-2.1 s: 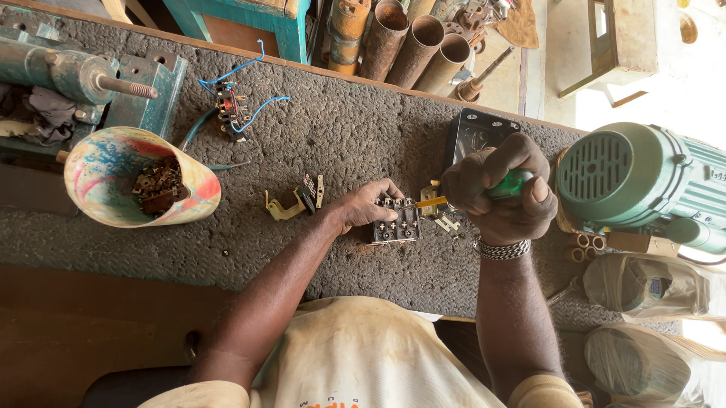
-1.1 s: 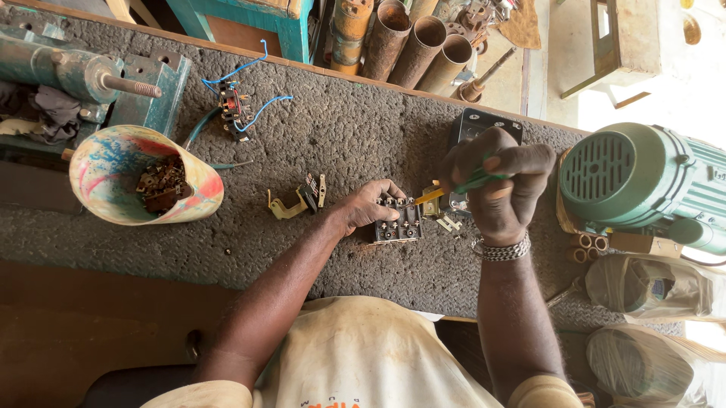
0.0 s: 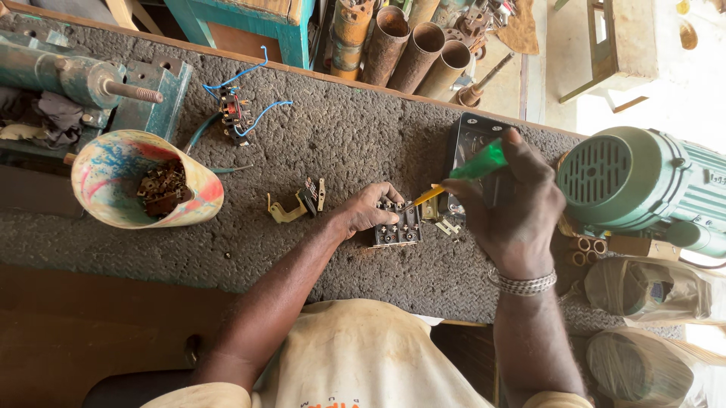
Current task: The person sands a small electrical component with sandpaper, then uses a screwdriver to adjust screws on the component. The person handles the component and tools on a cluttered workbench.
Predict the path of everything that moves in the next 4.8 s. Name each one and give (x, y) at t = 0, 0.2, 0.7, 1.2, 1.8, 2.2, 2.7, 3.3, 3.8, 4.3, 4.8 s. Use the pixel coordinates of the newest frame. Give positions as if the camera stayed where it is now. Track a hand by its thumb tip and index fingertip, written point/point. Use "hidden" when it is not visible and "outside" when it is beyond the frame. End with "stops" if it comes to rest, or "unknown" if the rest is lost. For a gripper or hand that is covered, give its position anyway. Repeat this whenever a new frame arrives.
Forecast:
green and yellow screwdriver: (458, 178) (466, 179) (459, 181) (465, 183) (468, 180) (471, 179) (456, 180) (433, 183) (423, 181) (449, 197) (512, 206)
right hand: (455, 177)/(510, 146) (458, 171)/(516, 145) (457, 186)/(498, 147) (459, 189)/(503, 145) (469, 182)/(524, 152) (472, 181)/(528, 152) (449, 194)/(485, 148) (520, 159)/(492, 179) (520, 156)/(485, 172) (528, 173)/(488, 163) (627, 199)/(554, 198)

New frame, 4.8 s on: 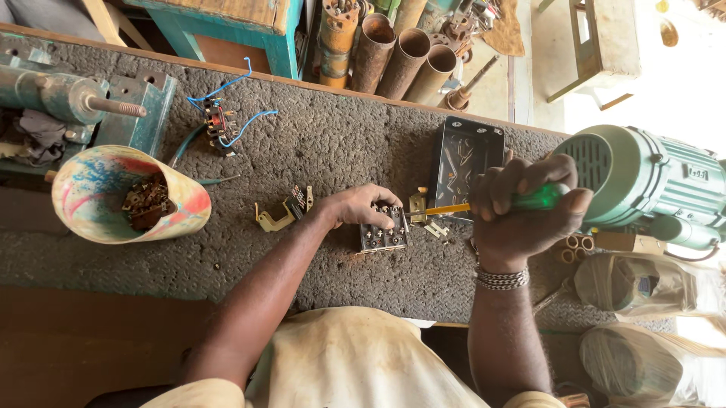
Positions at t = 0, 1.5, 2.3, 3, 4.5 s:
green and yellow screwdriver: (488, 205) (479, 206) (454, 213) (437, 182) (429, 172)
right hand: (597, 194)/(527, 195) (535, 202)/(559, 191) (481, 217)/(523, 190) (441, 190)/(482, 145) (512, 143)/(479, 153)

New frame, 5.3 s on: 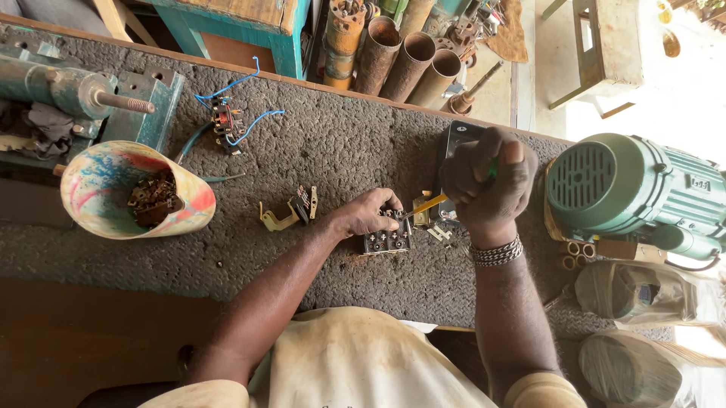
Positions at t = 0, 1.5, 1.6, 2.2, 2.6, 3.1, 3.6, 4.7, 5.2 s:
green and yellow screwdriver: (442, 198) (526, 188) (513, 192) (523, 244) stops
black electrical contactor with red coil: (387, 235) (391, 227) (389, 228) (390, 249) (394, 239) (390, 248) (426, 274) (376, 237) (411, 281)
small dark sandpaper scrap: hidden (482, 246) (482, 246) (482, 246) (482, 246) (482, 246) (482, 246) (473, 243) (502, 244)
left hand: (394, 228)/(398, 210) (381, 263)/(374, 204) (381, 264)/(373, 205) (390, 280)/(373, 227) (384, 272)/(377, 219) (372, 276)/(356, 209) (370, 267)/(384, 214) (362, 258)/(357, 216) (380, 286)/(399, 265)
right hand: (525, 154)/(487, 179) (520, 180)/(531, 180) (522, 187)/(533, 181) (364, 286)/(411, 226) (375, 267)/(400, 213) (389, 290)/(395, 220) (443, 277)/(399, 226) (458, 253)/(468, 241) (511, 250)/(509, 247)

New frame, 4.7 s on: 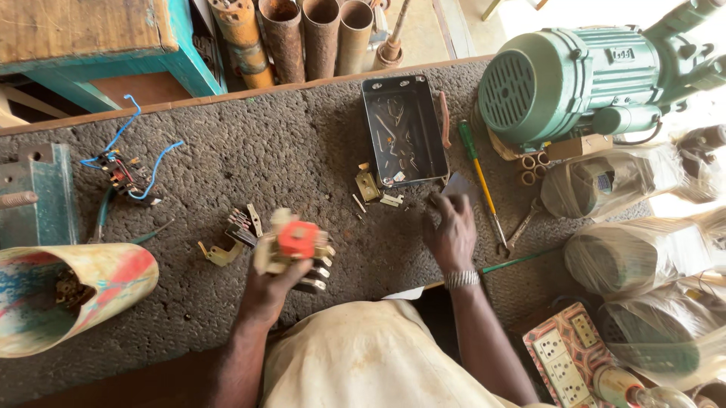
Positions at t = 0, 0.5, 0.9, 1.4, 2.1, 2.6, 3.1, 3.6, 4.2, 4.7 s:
black electrical contactor with red coil: (295, 252) (341, 289) (324, 271) (304, 230) (318, 205) stops
square sandpaper sheet, red with blue-grey back: (456, 186) (456, 186) (456, 186) (456, 186) (456, 186) (456, 186) (462, 194) (472, 181) (346, 247) (338, 234)
small dark sandpaper scrap: (434, 199) (456, 195) (400, 242) (391, 219) stops
left hand: (308, 265)/(298, 219) (330, 292)/(355, 255) (287, 250)/(326, 236) (275, 225)/(300, 210) (293, 206)/(297, 196) (287, 220)/(281, 191) (312, 226)/(311, 209) (343, 244)/(347, 230) (340, 236)/(334, 208) (331, 241)/(309, 207)
right hand: (422, 214)/(428, 199) (466, 198)/(463, 196) (389, 246)/(391, 242) (342, 270)/(344, 221) (330, 231)/(328, 205) (415, 216)/(411, 200) (457, 209)/(464, 191) (485, 187)/(482, 183) (371, 240)/(369, 228) (357, 251)/(364, 253)

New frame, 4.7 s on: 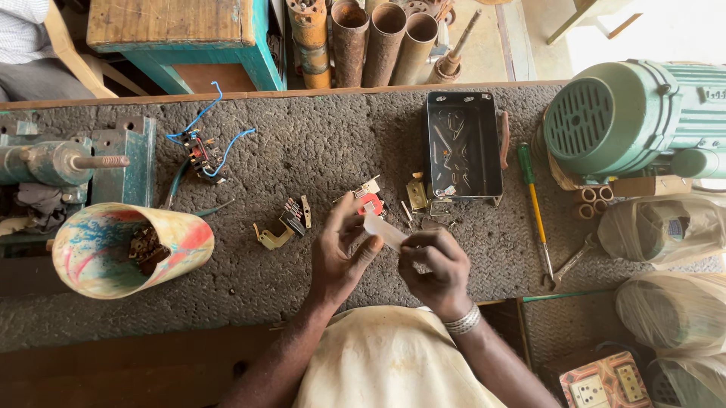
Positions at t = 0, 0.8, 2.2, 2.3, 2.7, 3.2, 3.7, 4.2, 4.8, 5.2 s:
square sandpaper sheet, red with blue-grey back: (386, 232) (387, 261) (383, 265) (385, 265) (385, 260) (386, 254) (386, 252) (388, 251) (386, 257) (390, 258)
left hand: (376, 239)/(356, 203) (380, 232)/(381, 235) (379, 250)/(382, 241) (381, 250)/(383, 242) (380, 247)/(382, 239) (380, 245)/(384, 239) (380, 246)/(383, 237) (379, 254)/(381, 245) (381, 257)/(378, 248) (387, 243)/(378, 239)
right hand: (400, 252)/(407, 255) (398, 246)/(393, 237) (391, 252)/(388, 246) (392, 253)/(390, 248) (395, 251)/(394, 248) (395, 250)/(397, 248) (398, 250)/(398, 249) (394, 261)/(392, 255) (390, 262)/(391, 257) (395, 257)/(399, 259)

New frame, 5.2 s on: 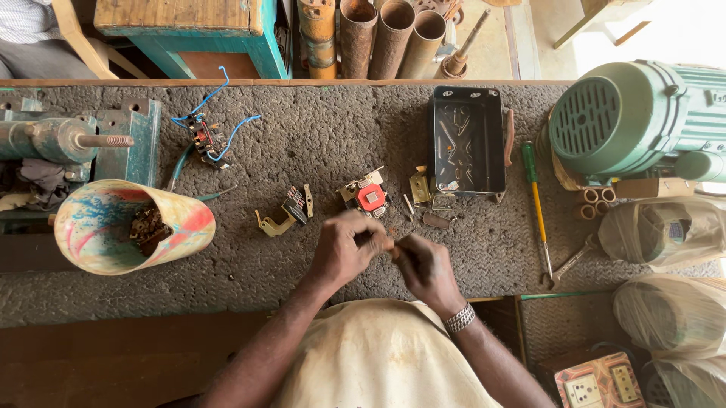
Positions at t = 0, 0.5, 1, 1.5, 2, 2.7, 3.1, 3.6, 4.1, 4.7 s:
square sandpaper sheet, red with blue-grey back: (392, 249) (383, 195) (380, 187) (378, 186) (383, 189) (388, 202) (384, 196) (378, 187) stops
left hand: (389, 235)/(380, 231) (368, 158)/(367, 156) (367, 155)/(366, 154) (370, 156)/(369, 157) (368, 156)/(369, 156) (367, 153)/(369, 155) (370, 161)/(369, 160) (367, 159)/(367, 164) stops
right hand: (396, 250)/(400, 252) (387, 204)/(388, 199) (389, 209)/(382, 190) (386, 211)/(381, 188) (388, 215)/(384, 198) (404, 220)/(398, 214) (390, 203)/(387, 199) (388, 197)/(380, 185) (382, 215)/(380, 182) (383, 211)/(382, 181)

